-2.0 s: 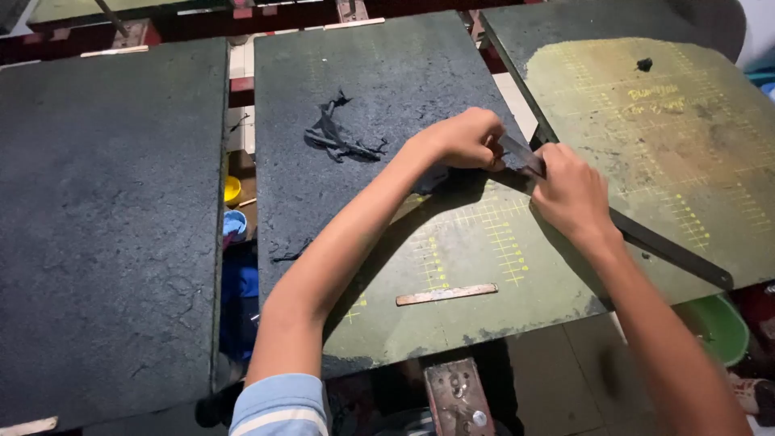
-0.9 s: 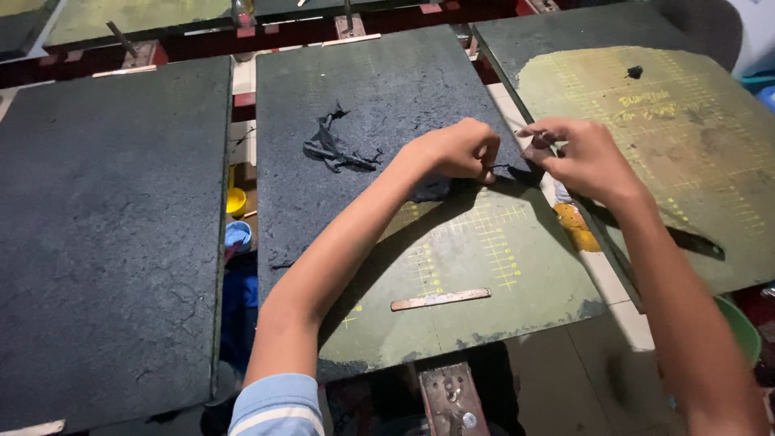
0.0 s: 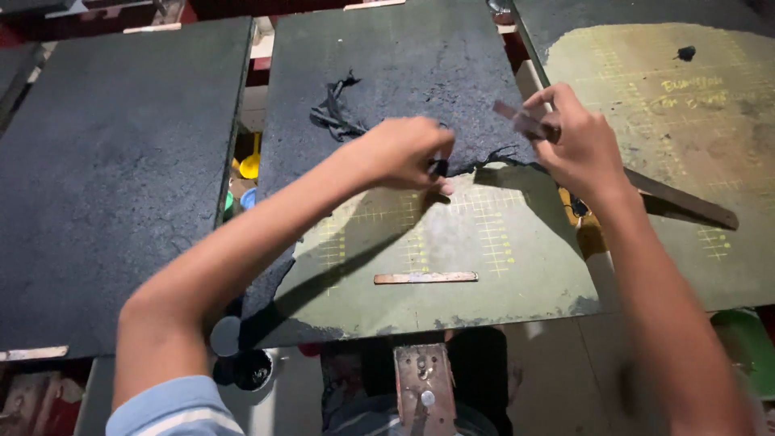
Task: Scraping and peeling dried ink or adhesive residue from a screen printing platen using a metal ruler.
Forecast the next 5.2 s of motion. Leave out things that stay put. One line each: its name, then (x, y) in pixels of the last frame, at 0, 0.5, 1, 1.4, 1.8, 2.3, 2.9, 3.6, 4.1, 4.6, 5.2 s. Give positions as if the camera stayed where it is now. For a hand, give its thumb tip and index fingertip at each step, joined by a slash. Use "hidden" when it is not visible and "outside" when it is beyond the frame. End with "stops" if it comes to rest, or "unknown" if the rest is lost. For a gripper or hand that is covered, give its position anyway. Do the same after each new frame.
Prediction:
long metal ruler: (627, 176) (614, 173) (587, 169) (604, 175) (602, 173) (609, 160) (610, 156) (546, 198) (558, 215) (547, 214) (574, 223)
peeling black residue layer: (446, 170) (445, 164) (439, 158) (409, 166) (389, 172) (425, 172) (436, 155) (425, 159) stops
left hand: (448, 196)/(438, 158) (437, 162)/(432, 155) (436, 149)/(431, 144) (400, 104)/(398, 119) (378, 183)/(361, 176) (434, 156)/(421, 134) (427, 152)/(424, 149) (417, 152)/(419, 155) (426, 153)/(416, 154) (422, 150)/(421, 150) (425, 148)/(414, 148)
right hand: (537, 141)/(531, 111) (492, 162)/(499, 137) (516, 161)/(502, 148) (492, 147)/(490, 129) (503, 159)/(500, 156) (500, 140)/(525, 102) (518, 139)/(512, 122) (427, 185)/(425, 177) (447, 181)/(456, 176) (426, 185)/(425, 176) (437, 175)/(438, 170)

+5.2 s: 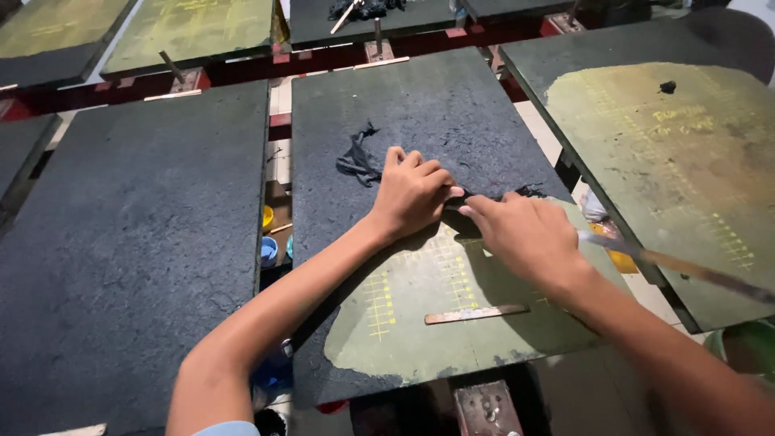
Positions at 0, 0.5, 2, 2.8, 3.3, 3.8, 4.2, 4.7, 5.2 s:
long metal ruler: (618, 247) (630, 262) (672, 282) (660, 297) (663, 302) (663, 301) (663, 300) (662, 297) (667, 301)
peeling black residue layer: (460, 197) (461, 199) (466, 197) (479, 197) (487, 192) (495, 191) (494, 193) (494, 194) (479, 196)
left hand: (456, 188)/(446, 188) (460, 184)/(444, 186) (458, 184)/(442, 186) (489, 216)/(485, 192) (467, 193)/(471, 182) (504, 202)/(493, 191) (488, 192)/(481, 187) (476, 196)/(482, 181) (523, 129)/(502, 153)
right hand: (475, 212)/(472, 207) (503, 217)/(500, 216) (555, 226)/(552, 226) (538, 244)/(542, 231) (541, 247)/(545, 228) (537, 248)/(549, 225) (537, 250)/(549, 224) (536, 249)/(552, 226) (540, 248)/(558, 224)

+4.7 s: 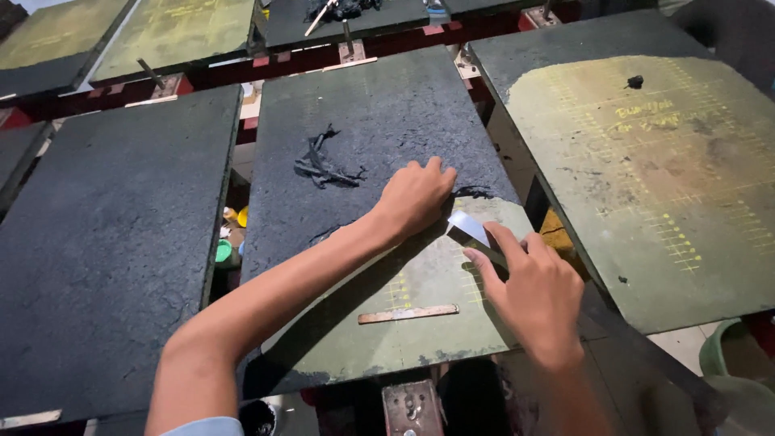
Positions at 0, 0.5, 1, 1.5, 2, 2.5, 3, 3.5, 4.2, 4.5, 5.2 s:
long metal ruler: (587, 303) (593, 307) (589, 305) (586, 303) (601, 275) (584, 265) (587, 265) (584, 265) (589, 261) (606, 256) (619, 251)
peeling black residue layer: (448, 196) (422, 199) (446, 194) (451, 197) (451, 196) (451, 195) (450, 195) (446, 196) (447, 189) stops
left hand: (433, 198)/(438, 183) (457, 133)/(448, 156) (449, 204)/(445, 194) (455, 192)/(451, 184) (455, 190)/(448, 181) (455, 190)/(447, 187) (452, 186)/(449, 184) (449, 185)/(449, 182) (458, 184)/(452, 181) (458, 183)/(449, 181) (458, 180)/(445, 179)
right hand: (469, 253)/(490, 230) (473, 252)/(496, 227) (473, 255)/(495, 234) (492, 248)/(490, 216) (477, 242)/(476, 223) (464, 219)/(461, 217) (461, 223)/(457, 218) (465, 218)/(464, 215) (471, 216)/(466, 210) (501, 216)/(489, 211) (509, 206)/(500, 203)

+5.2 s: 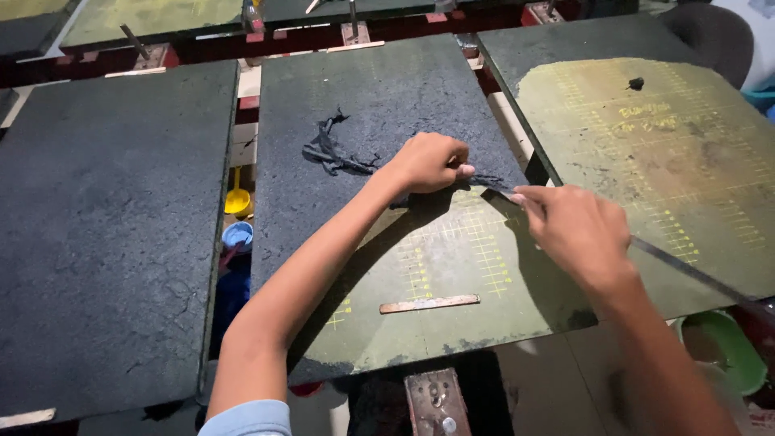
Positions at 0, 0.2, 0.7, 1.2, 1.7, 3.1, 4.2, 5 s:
long metal ruler: (636, 243) (623, 252) (604, 277) (606, 277) (612, 266) (623, 284) (634, 267) (639, 259)
peeling black residue layer: (460, 179) (460, 181) (465, 176) (477, 181) (477, 177) (484, 175) (496, 187) (491, 182)
left hand: (471, 171)/(457, 170) (476, 164)/(455, 171) (479, 193)/(476, 162) (490, 201)/(478, 175) (486, 189)/(474, 178) (499, 191)/(485, 171) (499, 186)/(493, 172) (492, 173)/(490, 176)
right hand: (529, 198)/(517, 195) (512, 211)/(501, 208) (502, 227)/(503, 210) (502, 228)/(503, 211) (508, 220)/(498, 210) (524, 230)/(523, 215) (520, 226)/(513, 218) (535, 210)/(525, 206)

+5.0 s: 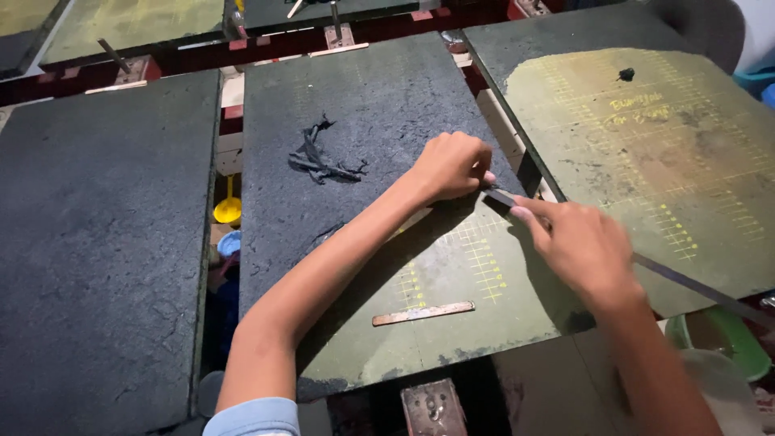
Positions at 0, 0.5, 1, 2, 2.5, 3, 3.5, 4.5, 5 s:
long metal ruler: (634, 258) (616, 254) (610, 256) (602, 261) (625, 269) (621, 261) (608, 270) (653, 300) (666, 268)
left hand: (482, 173)/(481, 176) (487, 176)/(479, 173) (488, 176)/(478, 171) (486, 174)/(476, 168) (489, 173)/(473, 166) (489, 174)/(471, 167) (487, 173)/(471, 168) (488, 169)/(460, 167) (487, 168)/(457, 165)
right hand: (526, 211)/(517, 206) (511, 198)/(501, 198) (504, 204)/(495, 203) (499, 209)/(493, 201) (520, 211)/(514, 202) (518, 205)/(509, 199) (499, 209)/(492, 204) (545, 230)/(546, 216) (563, 224)/(553, 230)

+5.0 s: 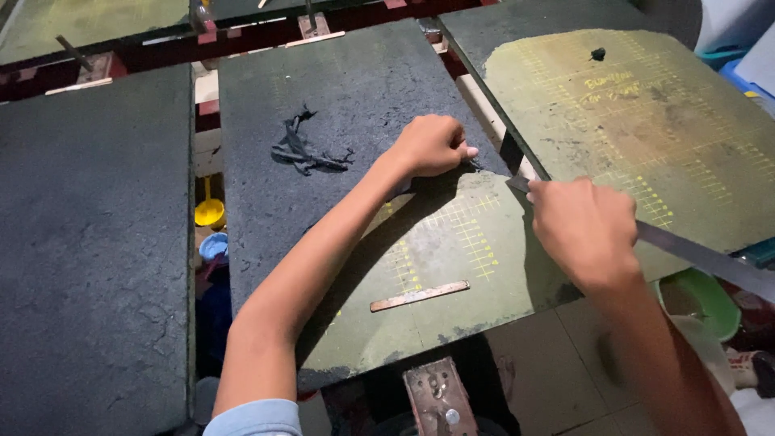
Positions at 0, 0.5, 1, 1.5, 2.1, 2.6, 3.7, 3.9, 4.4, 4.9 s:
long metal ruler: (648, 235) (644, 223) (661, 213) (646, 212) (651, 197) (641, 202) (620, 201) (627, 205) (637, 212) (614, 258)
peeling black residue layer: (467, 163) (468, 164) (465, 167) (468, 165) (469, 164) (473, 164) (475, 166) (474, 163) (489, 173) (497, 180)
left hand: (473, 151)/(443, 149) (472, 153)/(444, 152) (471, 153)/(447, 150) (469, 148)/(444, 149) (476, 148)/(448, 155) (474, 154)/(458, 157) (480, 157)/(463, 151) (474, 148)/(462, 145) (492, 183)/(496, 153) (505, 178)/(491, 175)
right hand: (550, 200)/(540, 207) (547, 192)/(537, 202) (549, 204)/(537, 191) (550, 186)/(530, 189) (546, 185)/(553, 203) (544, 187)/(543, 203) (535, 196)/(532, 211) (540, 198)/(536, 215) (531, 189)/(528, 189) (550, 242)/(523, 192)

